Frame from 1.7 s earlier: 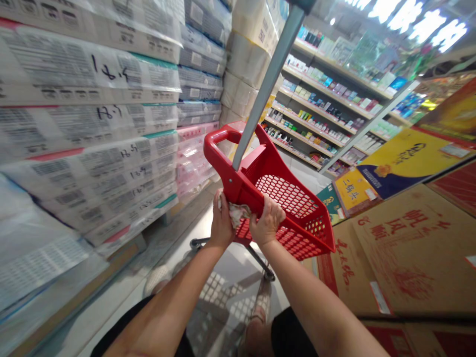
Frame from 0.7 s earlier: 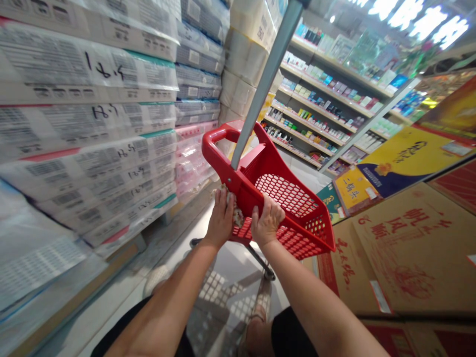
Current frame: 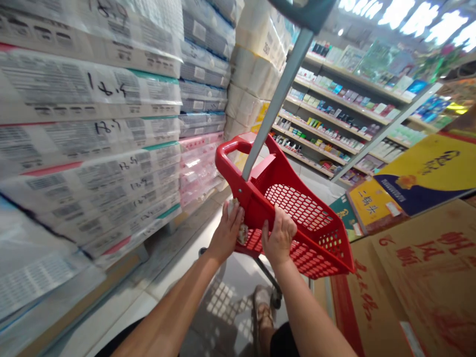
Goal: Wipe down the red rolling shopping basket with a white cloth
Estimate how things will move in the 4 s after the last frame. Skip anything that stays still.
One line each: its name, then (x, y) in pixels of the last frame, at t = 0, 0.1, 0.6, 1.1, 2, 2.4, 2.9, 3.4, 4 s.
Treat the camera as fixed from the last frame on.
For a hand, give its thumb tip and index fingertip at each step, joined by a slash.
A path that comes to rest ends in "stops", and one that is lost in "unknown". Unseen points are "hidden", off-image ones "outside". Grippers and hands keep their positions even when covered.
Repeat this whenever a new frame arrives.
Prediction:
red rolling shopping basket: (283, 206) (285, 204) (298, 202) (301, 198) stops
white cloth: (241, 231) (245, 228) (257, 223) (263, 221) (264, 226) (266, 221) (264, 217) (256, 221) (259, 219)
left hand: (235, 227)/(243, 210) (238, 226)/(246, 208) (250, 226)/(262, 208) (257, 225)/(267, 207) (264, 229)/(271, 217) (266, 235)/(274, 225) (262, 232)/(270, 223) (256, 237)/(264, 229) (259, 236)/(265, 227)
right hand: (268, 222)/(276, 206) (271, 223)/(278, 205) (287, 222)/(297, 203) (293, 224)/(303, 205) stops

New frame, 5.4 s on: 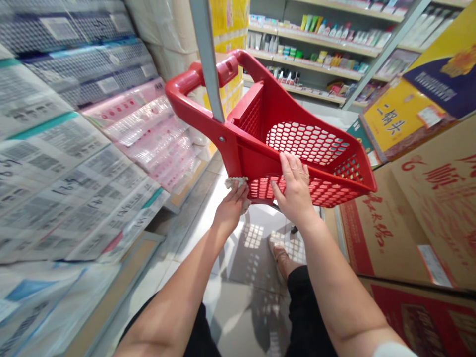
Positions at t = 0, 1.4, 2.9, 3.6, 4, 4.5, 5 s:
white cloth: (238, 186) (268, 177) (274, 181) (270, 193) (278, 187) (279, 188) (309, 174)
left hand: (241, 204)/(250, 188) (241, 198)/(247, 175) (246, 203)/(254, 183) (247, 203)/(254, 183) (247, 202)/(253, 182) (249, 201)/(254, 182) (253, 201)/(250, 180)
right hand: (277, 183)/(282, 154) (270, 188)/(263, 175) (283, 192)/(274, 182) (279, 194)/(271, 186) (286, 193)/(278, 184) (289, 193)/(282, 183) (311, 178)/(312, 162)

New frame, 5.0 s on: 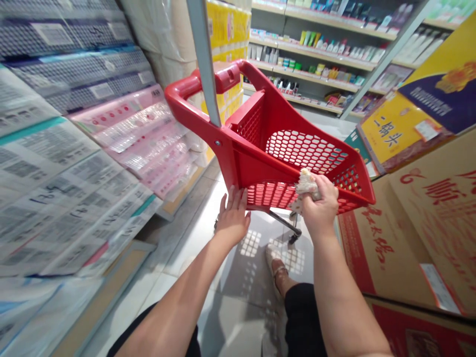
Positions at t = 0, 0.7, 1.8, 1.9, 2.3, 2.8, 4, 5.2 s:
red rolling shopping basket: (281, 153) (266, 152) (245, 163) (244, 161) (235, 158) stops
white cloth: (306, 186) (288, 185) (248, 209) (248, 204) (249, 208) (257, 199) (248, 203) (251, 202)
left hand: (248, 213)/(245, 191) (240, 215)/(242, 194) (232, 218)/(232, 200) (230, 218)/(231, 199) (225, 218)/(227, 197) (225, 215)/(227, 196) (223, 213)/(224, 192) (224, 213)/(225, 192)
right hand: (309, 191)/(309, 175) (290, 196)/(290, 175) (257, 213)/(250, 206) (255, 211)/(247, 203) (263, 211)/(255, 199) (263, 204)/(256, 197) (259, 206)/(252, 195) (261, 208)/(252, 195)

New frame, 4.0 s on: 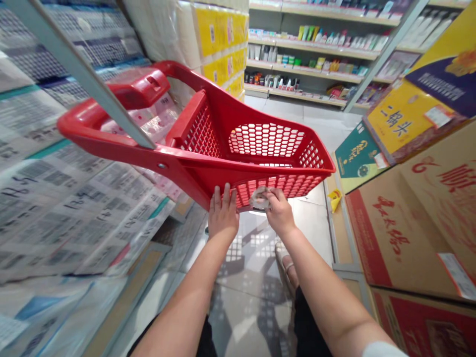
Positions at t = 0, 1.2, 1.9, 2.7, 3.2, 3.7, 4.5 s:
white cloth: (259, 199) (262, 198) (265, 194) (261, 193) (257, 193) (262, 186) (292, 182)
right hand: (270, 202)/(263, 191) (272, 204)/(262, 191) (272, 202)/(263, 189) (270, 201)/(261, 188) (261, 199)/(261, 184) (263, 193)/(270, 179) (295, 191)/(294, 174)

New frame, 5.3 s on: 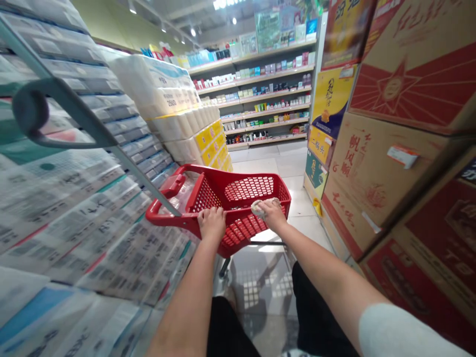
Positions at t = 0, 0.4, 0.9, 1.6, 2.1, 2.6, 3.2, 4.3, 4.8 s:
red rolling shopping basket: (232, 206) (237, 217) (242, 222) (241, 218) (243, 220) (245, 223) (245, 224) (246, 223) (244, 220)
white cloth: (258, 208) (265, 224) (260, 249) (251, 228) (260, 231) (266, 236) (256, 239) (272, 230) (246, 238)
left hand: (226, 212)/(222, 214) (226, 226)/(225, 229) (228, 228)/(227, 231) (231, 227)/(232, 225) (232, 228)/(233, 226) (232, 231)/(234, 229) stops
right hand: (263, 211)/(257, 206) (272, 228)/(264, 220) (264, 249)/(256, 246) (254, 233)/(248, 225) (264, 226)/(260, 218) (268, 236)/(264, 226) (262, 242)/(256, 232) (276, 230)/(272, 224) (249, 239)/(240, 231)

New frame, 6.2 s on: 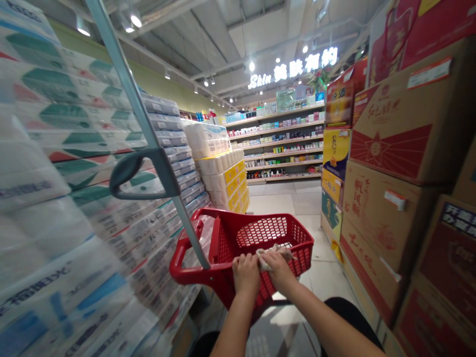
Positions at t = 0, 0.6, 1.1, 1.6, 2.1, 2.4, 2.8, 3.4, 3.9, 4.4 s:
white cloth: (271, 257) (282, 251) (269, 257) (268, 257) (280, 254) (278, 255) (282, 254) (282, 256) (281, 256) (292, 255)
right hand: (272, 263)/(261, 253) (280, 259)/(270, 253) (273, 260)/(264, 254) (272, 267)/(262, 253) (279, 262)/(270, 252) (279, 262)/(270, 253) (283, 261)/(273, 254) (287, 261)/(277, 255) (285, 264)/(275, 256) (292, 260)/(283, 254)

